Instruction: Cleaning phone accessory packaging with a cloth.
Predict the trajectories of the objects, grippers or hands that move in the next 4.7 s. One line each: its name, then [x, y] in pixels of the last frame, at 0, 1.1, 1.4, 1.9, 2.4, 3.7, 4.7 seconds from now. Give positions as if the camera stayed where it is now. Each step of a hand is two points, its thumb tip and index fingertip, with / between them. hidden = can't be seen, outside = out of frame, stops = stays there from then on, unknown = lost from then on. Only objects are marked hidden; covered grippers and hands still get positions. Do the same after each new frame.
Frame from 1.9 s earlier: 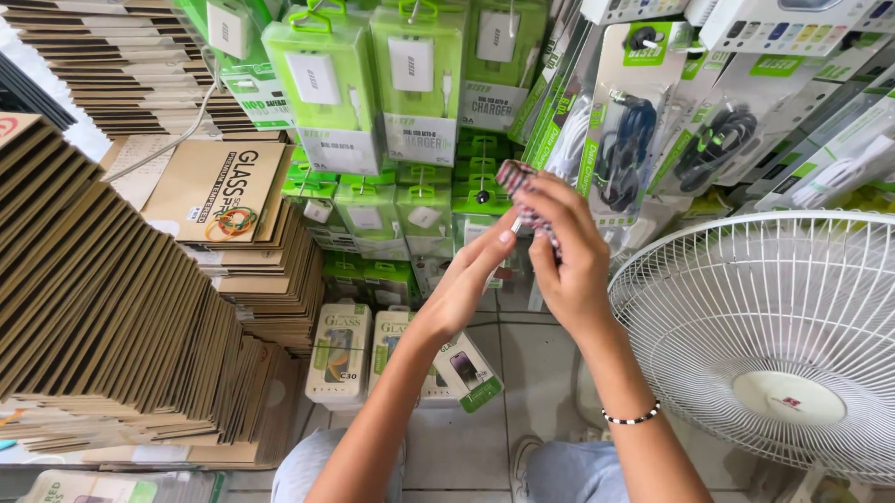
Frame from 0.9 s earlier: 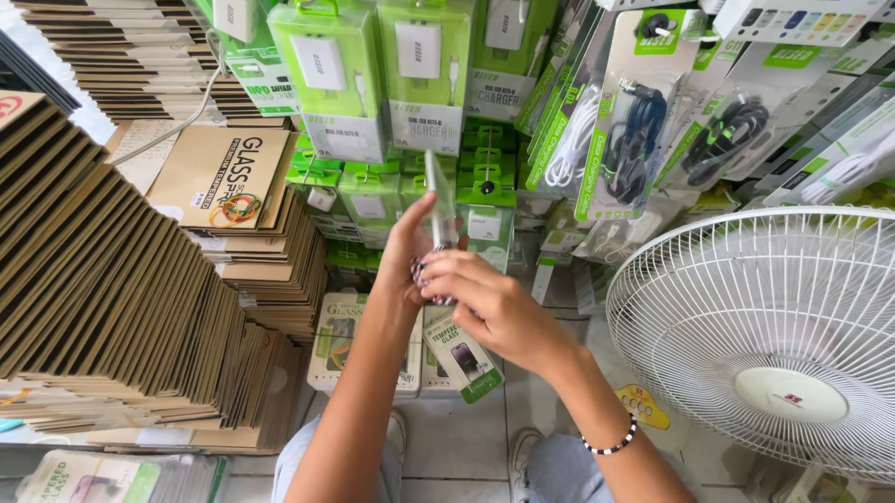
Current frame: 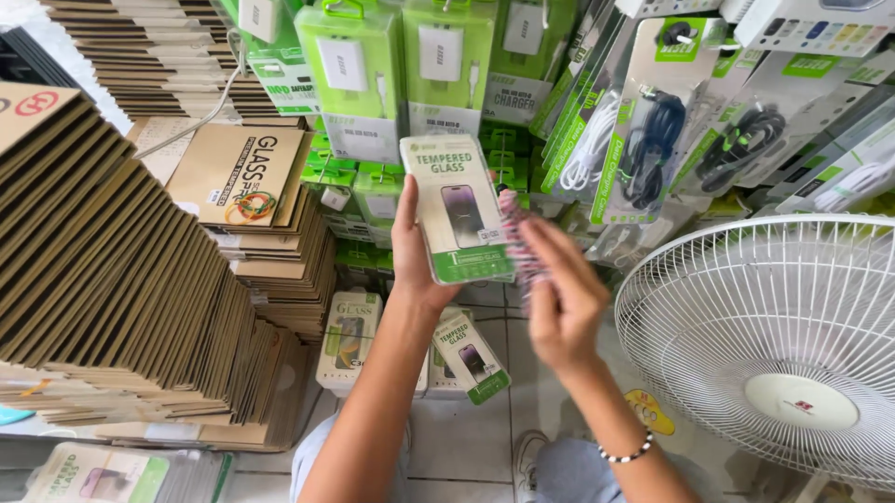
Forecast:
red checkered cloth: [520, 249] [537, 187] [578, 171] [541, 173] [544, 216] [424, 266] [437, 249]
tempered glass package: [457, 210] [516, 233] [528, 253] [507, 235] [491, 240] [399, 232] [487, 245]
left hand: [404, 170]/[460, 161] [505, 213]/[521, 217] [531, 227]/[538, 200] [520, 223]/[520, 190] [478, 199]/[482, 181] [353, 192]/[416, 191] [453, 188]/[517, 211]
right hand: [541, 263]/[517, 225] [525, 236]/[525, 188] [566, 218]/[573, 167] [545, 216]/[541, 164] [553, 213]/[549, 152] [446, 292]/[419, 261] [448, 298]/[431, 261]

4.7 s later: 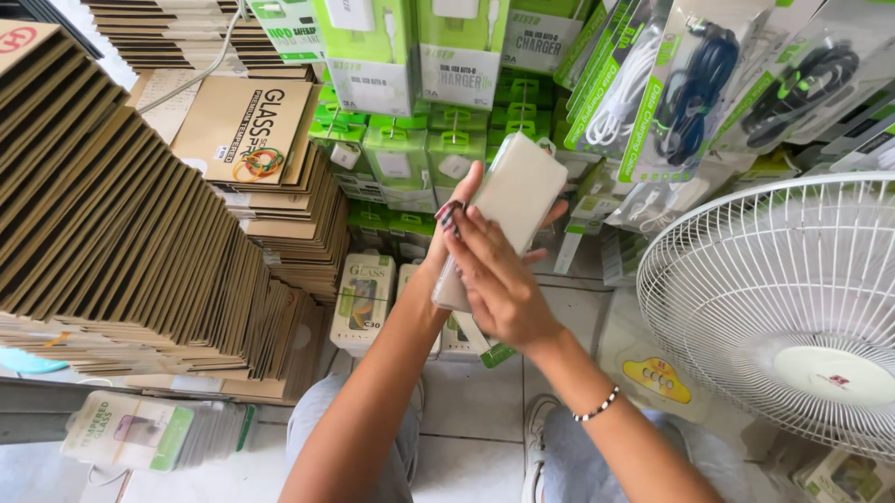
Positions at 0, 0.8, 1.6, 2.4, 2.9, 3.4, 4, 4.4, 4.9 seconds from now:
red checkered cloth: [450, 219] [566, 139] [501, 203] [434, 255] [478, 261] [446, 214] [557, 125] [597, 139] [547, 143]
tempered glass package: [503, 217] [510, 223] [457, 191] [499, 197] [474, 186] [512, 218] [520, 233] [525, 220] [492, 213]
left hand: [469, 153]/[538, 180] [496, 187]/[542, 180] [399, 153]/[465, 131] [480, 184]/[512, 164] [420, 131]/[510, 126] [482, 177]/[528, 167] [518, 180]/[559, 186] [508, 185]/[551, 182] [461, 180]/[505, 171]
right hand: [461, 272]/[444, 232] [538, 196]/[559, 140] [490, 236]/[504, 181] [434, 297]/[426, 242] [497, 245]/[468, 204] [473, 248]/[442, 231] [546, 172]/[552, 120] [554, 188]/[602, 141] [525, 199]/[536, 144]

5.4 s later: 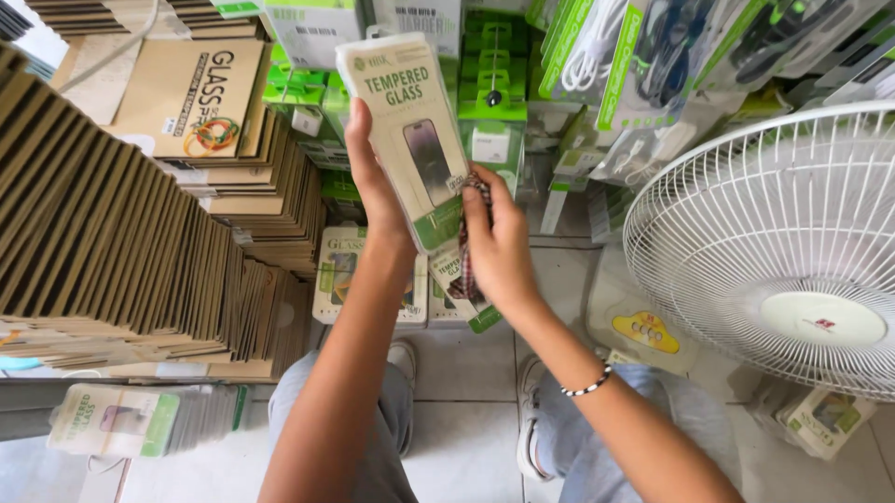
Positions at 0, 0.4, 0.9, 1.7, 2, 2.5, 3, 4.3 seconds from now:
red checkered cloth: [470, 231] [475, 216] [404, 255] [530, 266] [529, 285] [519, 289] [516, 292] [610, 304]
tempered glass package: [413, 142] [431, 170] [493, 186] [478, 241] [465, 261] [467, 276] stops
left hand: [342, 105]/[400, 83] [425, 129]/[379, 104] [457, 154]/[522, 147] [463, 225]/[453, 199] [440, 260]/[441, 236] [450, 275]/[438, 262] [460, 297]/[451, 296] [611, 315]/[601, 272]
right hand: [470, 190]/[465, 164] [465, 211]/[467, 171] [413, 268]/[397, 228] [495, 226]/[497, 217] [492, 254]/[493, 252] [488, 255]/[486, 257] [486, 260]/[484, 254] [645, 304]/[644, 277]

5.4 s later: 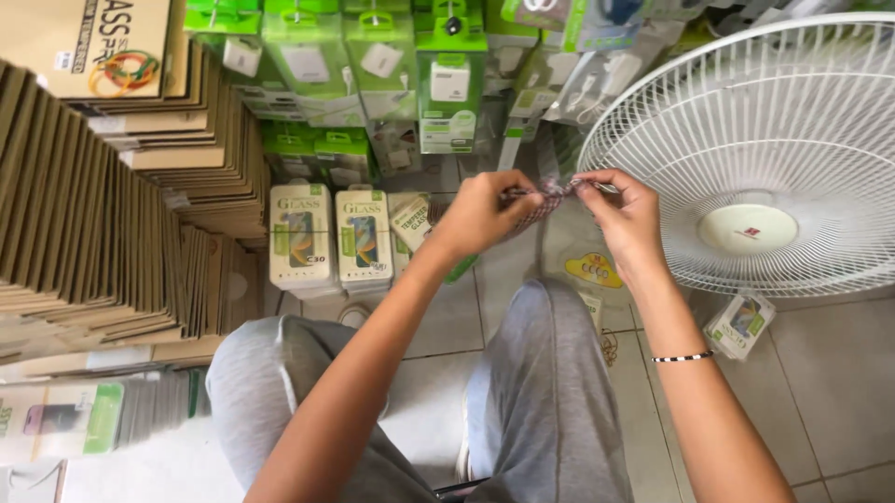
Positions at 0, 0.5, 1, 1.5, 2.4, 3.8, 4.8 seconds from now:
red checkered cloth: [550, 197] [591, 203] [581, 324] [598, 428] [591, 469] [585, 427] [577, 412]
left hand: [537, 203]/[535, 196] [585, 233]/[579, 224] [603, 411]/[605, 404] outside [609, 393]/[575, 393] [584, 474]/[593, 430] [575, 472]/[562, 439]
right hand: [579, 191]/[578, 180] [608, 195]/[604, 181] [615, 418]/[625, 363] outside outside outside/[585, 489] [587, 443]/[595, 434]

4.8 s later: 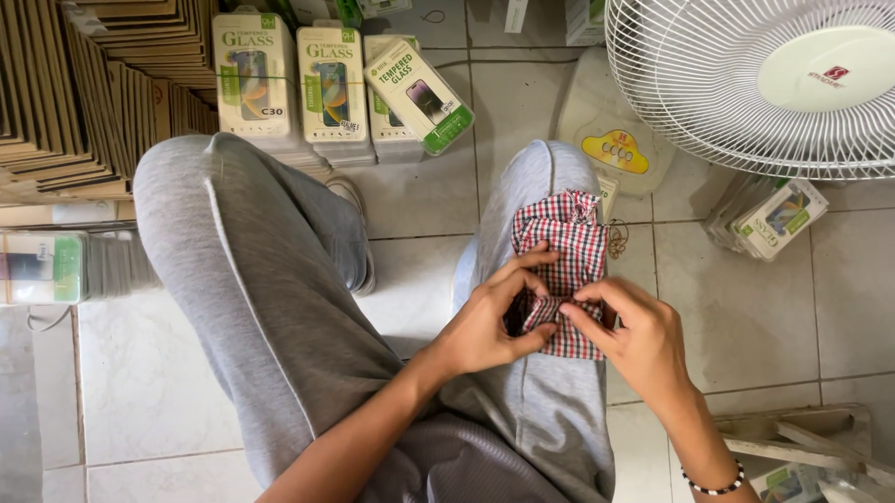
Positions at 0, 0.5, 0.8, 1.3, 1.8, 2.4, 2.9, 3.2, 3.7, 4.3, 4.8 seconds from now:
red checkered cloth: [562, 275] [563, 275] [564, 268] [561, 252] [567, 243] [535, 278] [684, 257] [622, 250] [598, 255] [735, 132] outside
tempered glass package: [606, 196] [606, 196] [606, 196] [606, 196] [606, 196] [606, 196] [606, 196] [585, 217] [571, 224] [683, 49] outside
left hand: [553, 333]/[543, 301] [535, 331]/[537, 313] [547, 340]/[528, 306] [538, 281]/[515, 287] [506, 261]/[513, 243] [525, 272]/[541, 267] [721, 223]/[682, 215] [563, 214]/[559, 202] [553, 240]/[541, 225] [683, 102]/[667, 62] outside
right hand: [568, 307]/[578, 298] [578, 371]/[577, 320] [591, 327]/[590, 291] [587, 287]/[583, 272] [561, 276]/[572, 256] [557, 286]/[547, 266] [679, 250]/[666, 245] [622, 246]/[612, 249] [598, 251]/[590, 254] [737, 121]/[726, 114] outside

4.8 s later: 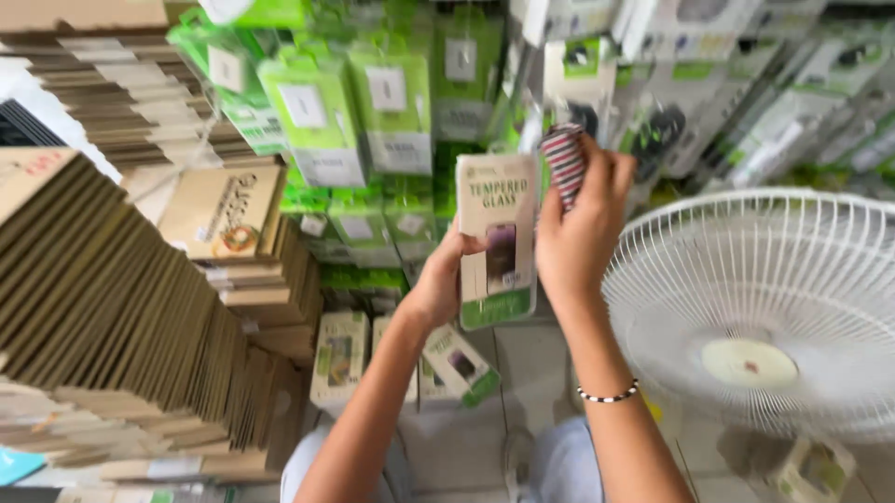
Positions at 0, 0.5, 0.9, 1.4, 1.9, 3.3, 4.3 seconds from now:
red checkered cloth: [564, 163] [540, 158] [531, 171] [536, 170] [461, 191] [553, 195] [525, 187]
tempered glass package: [496, 240] [484, 234] [489, 245] [490, 244] [460, 269] [474, 245] [482, 247]
left hand: [484, 244]/[489, 202] [472, 193]/[488, 194] [492, 201]/[505, 198] [453, 211]/[515, 214] [474, 235]/[509, 223] [421, 210]/[493, 215] [433, 207]/[491, 213]
right hand: [554, 181]/[578, 142] [534, 166]/[530, 160] [521, 184]/[515, 171] [536, 185]/[536, 146] [463, 214]/[457, 210] [539, 193]/[544, 165] [524, 191]/[531, 168]

